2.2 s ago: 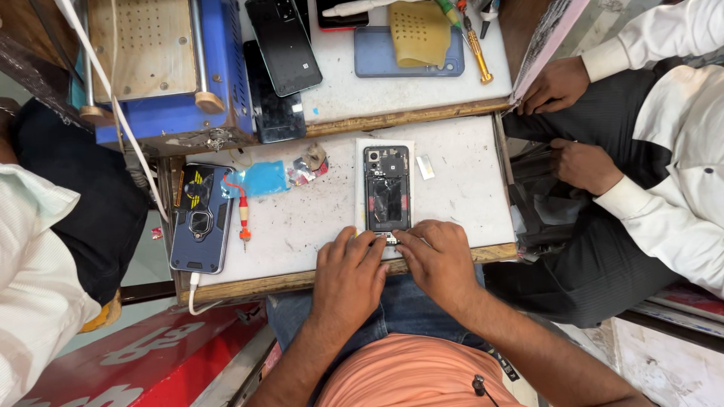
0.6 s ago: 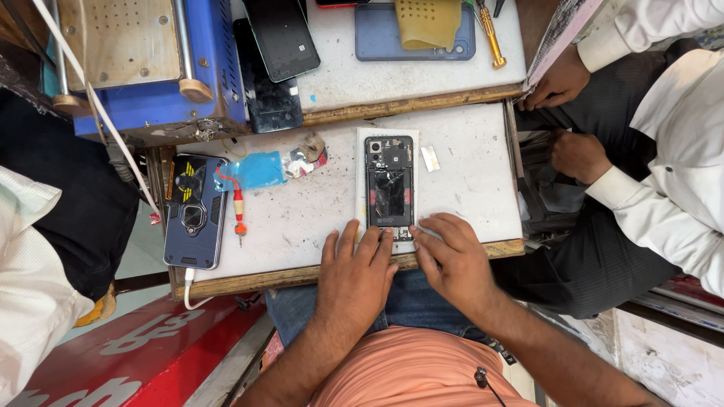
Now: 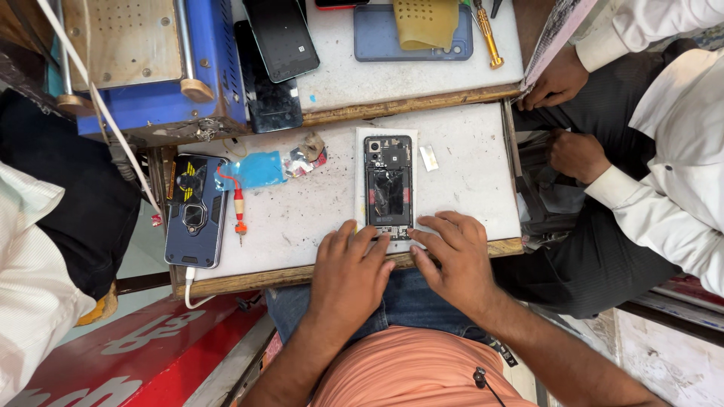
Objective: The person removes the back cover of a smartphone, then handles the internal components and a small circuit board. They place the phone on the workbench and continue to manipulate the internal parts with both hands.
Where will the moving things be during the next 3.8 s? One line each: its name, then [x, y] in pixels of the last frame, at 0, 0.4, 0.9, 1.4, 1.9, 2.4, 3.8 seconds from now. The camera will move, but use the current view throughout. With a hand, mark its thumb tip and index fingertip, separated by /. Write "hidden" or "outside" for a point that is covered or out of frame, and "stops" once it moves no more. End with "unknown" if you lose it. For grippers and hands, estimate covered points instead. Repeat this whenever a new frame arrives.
small red screwdriver: [239, 210] [239, 210] [234, 205] [230, 199] [252, 195] [208, 190] [232, 156]
blue plastic film: [259, 170] [259, 170] [259, 170] [266, 181] [278, 196] [238, 193] hidden
crumpled foil and tape scrap: [305, 156] [305, 156] [305, 156] [305, 156] [305, 156] [305, 156] [249, 159]
left hand: [387, 262]/[379, 233] [229, 204]/[220, 192] [245, 188]/[228, 176] [235, 219]/[217, 188] [268, 211]/[243, 192] [241, 196]/[213, 180] [253, 158]/[237, 150]
right hand: [417, 248]/[416, 230] [467, 180]/[463, 167] [458, 180]/[456, 167] stops

